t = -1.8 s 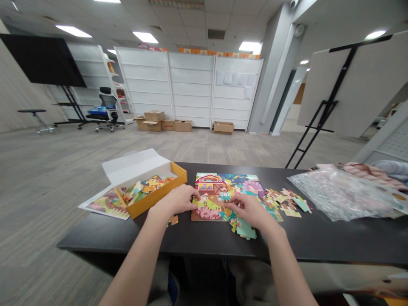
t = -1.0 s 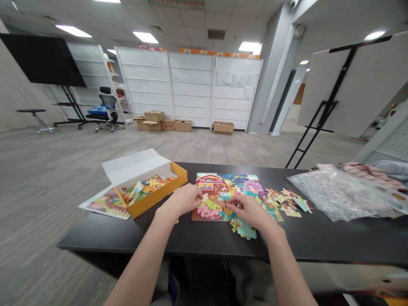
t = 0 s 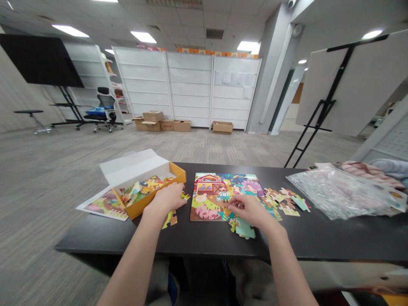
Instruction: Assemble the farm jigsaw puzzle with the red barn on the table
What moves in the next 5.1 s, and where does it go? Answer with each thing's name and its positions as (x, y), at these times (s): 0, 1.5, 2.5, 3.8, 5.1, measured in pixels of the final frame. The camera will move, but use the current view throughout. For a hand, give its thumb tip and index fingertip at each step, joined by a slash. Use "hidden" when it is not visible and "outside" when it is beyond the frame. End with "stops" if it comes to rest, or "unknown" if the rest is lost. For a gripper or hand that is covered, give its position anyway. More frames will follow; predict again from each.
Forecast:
yellow-green and brown puzzle piece: (185, 196) (213, 184) (254, 201) stops
left hand: (183, 200)/(184, 190) (210, 182)/(212, 177) (205, 183)/(206, 178) (203, 184)/(204, 181) (202, 185)/(202, 183)
right hand: (230, 207)/(229, 208) (227, 195)/(226, 187) (255, 181)/(257, 181) (254, 183)/(258, 182) (253, 184)/(251, 182)

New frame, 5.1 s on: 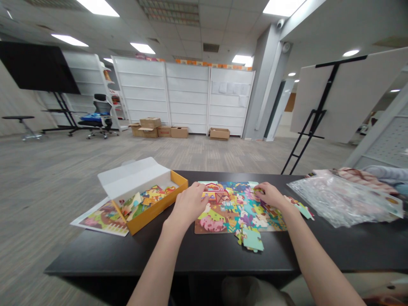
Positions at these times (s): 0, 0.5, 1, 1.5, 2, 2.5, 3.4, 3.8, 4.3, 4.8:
mint and green edge puzzle piece: (304, 211) (304, 211) (304, 211) (303, 210) (303, 210) (303, 209) (281, 190) (272, 192) (267, 192) (241, 198)
left hand: (207, 195)/(206, 193) (203, 196)/(204, 194) (255, 251)/(256, 227) (259, 258)/(260, 235) (273, 270)/(268, 241) (272, 273)/(271, 242) (275, 269)/(272, 239) (277, 268)/(272, 240) (276, 253)/(268, 231) (238, 198)/(239, 197)
right hand: (256, 191)/(254, 190) (255, 194)/(254, 191) (274, 181)/(273, 181) (277, 206)/(278, 202) (301, 201)/(304, 201) (304, 211)/(307, 202) (280, 188)/(281, 188) (277, 190)/(275, 190) (269, 191)/(268, 194) (246, 200)/(247, 193)

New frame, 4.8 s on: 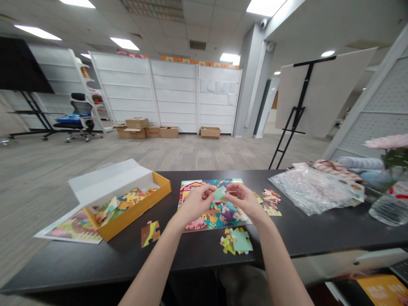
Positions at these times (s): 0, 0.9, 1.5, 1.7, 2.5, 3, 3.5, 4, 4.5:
mint and green edge puzzle piece: (219, 195) (207, 177) (207, 181) stops
mint sky puzzle piece: (242, 241) (242, 241) (242, 241) (242, 241) (242, 241) (242, 241) (242, 241) (248, 241) (215, 201)
left hand: (216, 196)/(218, 194) (192, 220)/(188, 202) (192, 220)/(189, 202) (192, 220)/(189, 201) (192, 216)/(187, 203) (243, 257)/(240, 230) (246, 257)/(247, 235) (247, 255)/(254, 236) (215, 210)/(220, 195)
right hand: (224, 196)/(226, 189) (207, 178)/(209, 175) (207, 183)/(208, 179) (208, 185)/(208, 181) (218, 164)/(218, 162) (253, 185)/(253, 188) (277, 200)/(274, 197) (280, 201)/(279, 200) (268, 210)/(271, 206)

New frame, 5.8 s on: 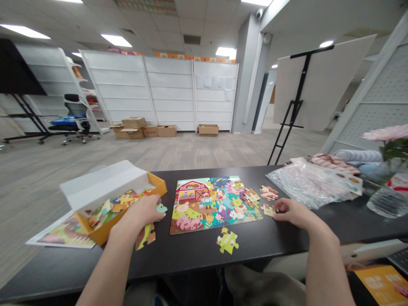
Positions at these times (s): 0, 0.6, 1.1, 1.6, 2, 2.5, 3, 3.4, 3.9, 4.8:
brown fence puzzle piece: (269, 210) (252, 200) (235, 201) (235, 202) (216, 194) (221, 204) (256, 242) (251, 239) (251, 239) (246, 239)
fence corner puzzle piece: (252, 196) hidden hidden hidden (249, 195) (260, 198) (261, 194) (236, 192) (231, 194) (236, 195)
left hand: (158, 213)/(159, 205) (197, 203)/(197, 196) (234, 207)/(237, 196) (234, 209)/(235, 195) (214, 198)/(217, 184) (220, 212)/(224, 198) (256, 254)/(252, 236) (226, 197)/(224, 193) (225, 199)/(224, 192) (238, 244)/(243, 232)
right hand: (275, 216)/(276, 210) (255, 198)/(257, 197) (239, 201)/(240, 199) (241, 195)/(241, 195) (245, 197)/(245, 193) (256, 203)/(259, 200) (254, 197)/(257, 191) (234, 200)/(234, 192) (233, 201)/(234, 196) (231, 199)/(235, 197)

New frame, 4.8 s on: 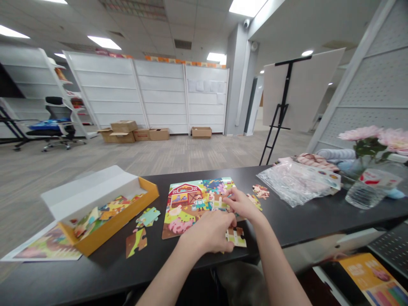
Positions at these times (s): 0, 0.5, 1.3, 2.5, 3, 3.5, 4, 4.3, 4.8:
brown fence puzzle piece: (237, 237) (224, 217) (227, 216) (233, 215) stops
fence corner puzzle piece: (228, 196) (244, 201) (240, 212) (245, 214) stops
yellow-green and brown puzzle piece: (254, 201) hidden hidden hidden (260, 203) (260, 204) (262, 205) (270, 214) (272, 217)
left hand: (230, 243)/(234, 231) (218, 223)/(222, 214) (224, 220)/(224, 214) (231, 220)/(234, 218) (237, 220)/(238, 217) (237, 220)/(238, 216) (225, 209)/(227, 204) (215, 208)/(217, 200) (216, 255)/(223, 233)
right hand: (223, 200)/(226, 197) (247, 199)/(249, 200) (241, 209)/(244, 207) (252, 204)/(251, 206) (264, 197)/(260, 199) (262, 210)/(265, 200) (268, 207)/(269, 205) (275, 210)/(273, 211) (270, 207)/(272, 203)

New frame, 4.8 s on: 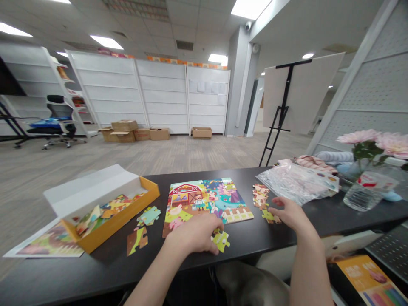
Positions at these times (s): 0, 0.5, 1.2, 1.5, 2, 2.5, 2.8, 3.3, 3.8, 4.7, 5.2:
mint sky puzzle piece: (150, 215) (150, 215) (150, 215) (150, 215) (150, 215) (152, 214) (152, 213) (154, 213) (141, 232) (136, 240) (136, 240)
lime green puzzle piece: (221, 241) (219, 243) (215, 203) (214, 201) (221, 204) (221, 203) (223, 201) (223, 200) (224, 201) (222, 200) (219, 200)
green leafy puzzle piece: (141, 224) (141, 224) (141, 224) (141, 224) (141, 224) (141, 224) (141, 224) (141, 224) (141, 224) (150, 213) (170, 198)
left hand: (216, 253)/(222, 233) (217, 261)/(220, 235) (210, 200)/(210, 197) (210, 198)/(208, 197) (219, 210)/(219, 205) (144, 221)/(146, 214) (150, 220)/(152, 211) (153, 220)/(157, 204) (138, 243)/(139, 226) (151, 218)/(156, 207) (173, 199)/(175, 190)
right hand: (269, 208)/(271, 203) (259, 198)/(259, 197) (228, 200)/(226, 200) (221, 200)/(221, 198) (225, 203)/(226, 207) (225, 201)/(227, 204) (226, 198)/(228, 201) (226, 199)/(228, 201) (226, 199)/(229, 201) (225, 198)/(227, 200) (221, 199)/(226, 200)

